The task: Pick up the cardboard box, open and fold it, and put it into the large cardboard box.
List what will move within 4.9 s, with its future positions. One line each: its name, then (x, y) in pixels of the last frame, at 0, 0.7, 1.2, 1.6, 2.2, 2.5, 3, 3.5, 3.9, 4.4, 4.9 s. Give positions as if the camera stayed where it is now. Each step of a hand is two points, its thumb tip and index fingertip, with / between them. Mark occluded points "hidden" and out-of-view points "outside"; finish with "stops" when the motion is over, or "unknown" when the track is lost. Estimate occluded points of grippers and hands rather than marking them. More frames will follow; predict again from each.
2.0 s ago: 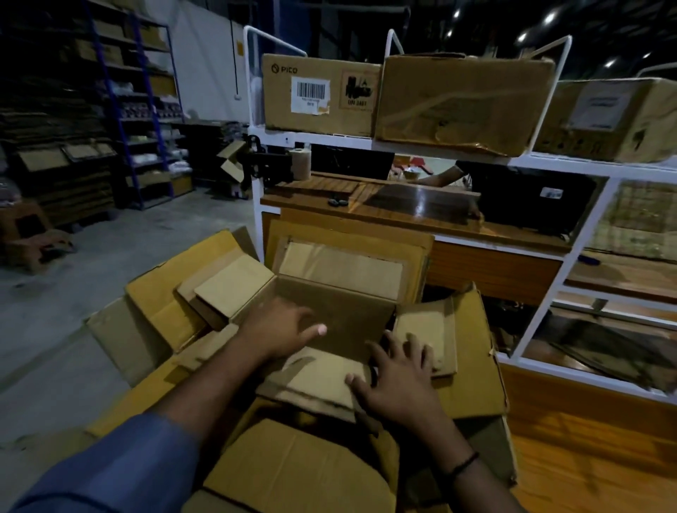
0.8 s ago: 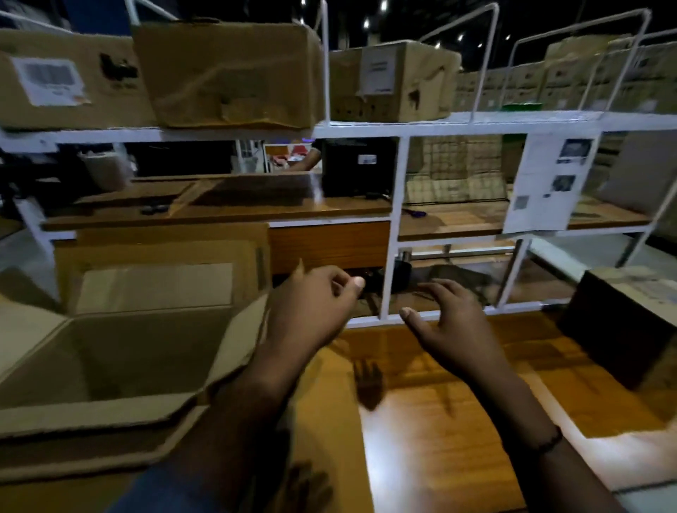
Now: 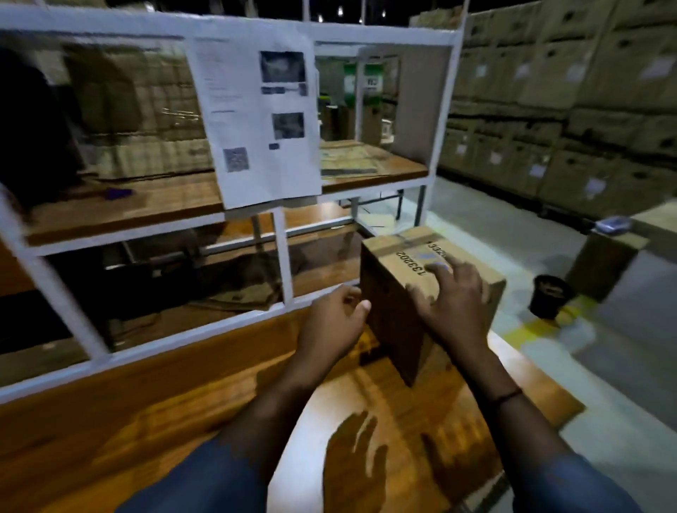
small brown Aveeno cardboard box: (425, 301) (353, 329) (183, 427) (189, 409) (161, 476) (167, 453) (190, 489) (185, 483) (198, 472) (168, 481) (176, 480)
left hand: (367, 300)/(362, 290) (333, 335)/(320, 321) (162, 470)/(147, 439) (161, 480)/(151, 451) (133, 466)/(117, 424) (121, 466)/(121, 429) (154, 407)/(122, 405) (191, 426)/(149, 379) (195, 424)/(152, 379) (142, 403)/(148, 373) (131, 390)/(140, 378)
right hand: (411, 287)/(427, 274) (370, 312)/(392, 292) (244, 412)/(295, 348) (255, 428)/(279, 380) (236, 407)/(257, 354) (241, 402)/(259, 359) (219, 384)/(238, 353) (197, 378)/(198, 332) (187, 355)/(206, 313) (179, 375)/(181, 353) (144, 421)/(159, 409)

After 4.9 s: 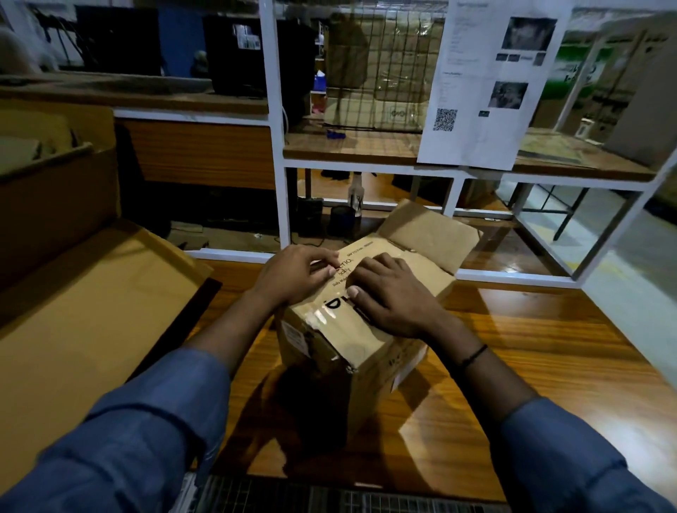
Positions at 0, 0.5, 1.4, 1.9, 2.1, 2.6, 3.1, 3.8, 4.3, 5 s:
small brown Aveeno cardboard box: (360, 333) (366, 332) (381, 312) (380, 314) (380, 307) (385, 302) (376, 297) (350, 279) (340, 284) (217, 229)
left hand: (335, 269)/(339, 265) (334, 268)/(339, 265) (297, 242)/(300, 217) (318, 276)/(329, 280) (349, 279)/(323, 260) (323, 259)/(314, 256) (385, 389)/(375, 323) (260, 291)/(249, 283) (311, 323)/(267, 279) (177, 287)/(151, 210)
right hand: (350, 286)/(352, 287) (408, 340)/(405, 323) (411, 290)/(401, 278) (373, 286)/(392, 256) (356, 321)/(376, 313) (360, 341)/(377, 324) (425, 274)/(442, 258) (450, 297)/(455, 287) (370, 329)/(416, 278) (221, 285)/(262, 218)

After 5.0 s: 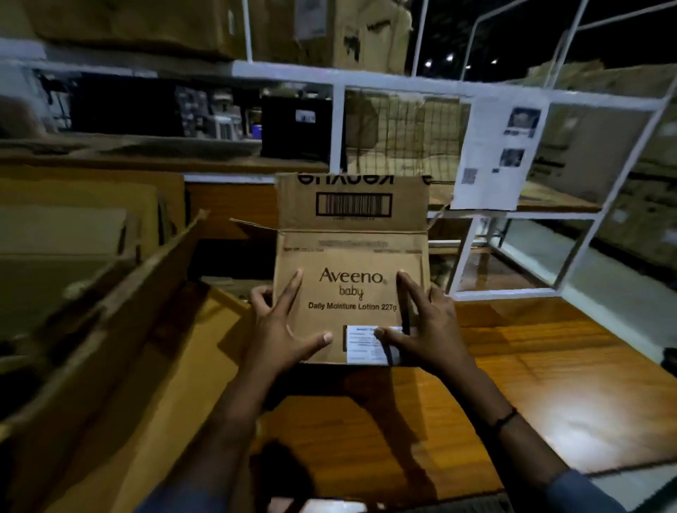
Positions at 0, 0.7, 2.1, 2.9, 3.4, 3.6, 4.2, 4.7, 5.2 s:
small brown Aveeno cardboard box: (352, 280) (350, 216) outside outside outside outside outside outside outside
left hand: (328, 336)/(298, 270) (314, 300)/(255, 182) outside outside outside outside outside outside outside
right hand: (377, 328)/(403, 267) (385, 303)/(451, 190) outside outside outside outside/(8, 237) outside outside/(58, 221) outside/(54, 284)

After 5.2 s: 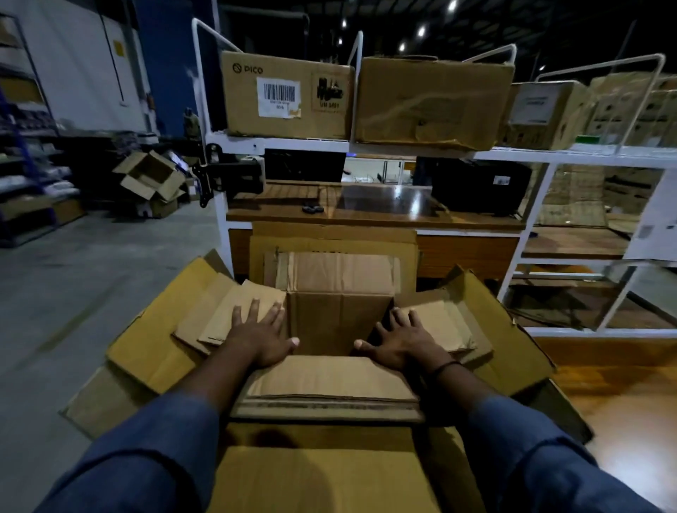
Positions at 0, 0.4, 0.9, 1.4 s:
small brown Aveeno cardboard box: (336, 323) (338, 328) (334, 333) (334, 337)
left hand: (300, 336)/(282, 306) (317, 339)/(302, 327) (329, 356)/(318, 365) (317, 354)/(307, 363)
right hand: (355, 340)/(375, 319) (364, 336)/(377, 349) (327, 360)/(342, 376) (336, 363)/(355, 370)

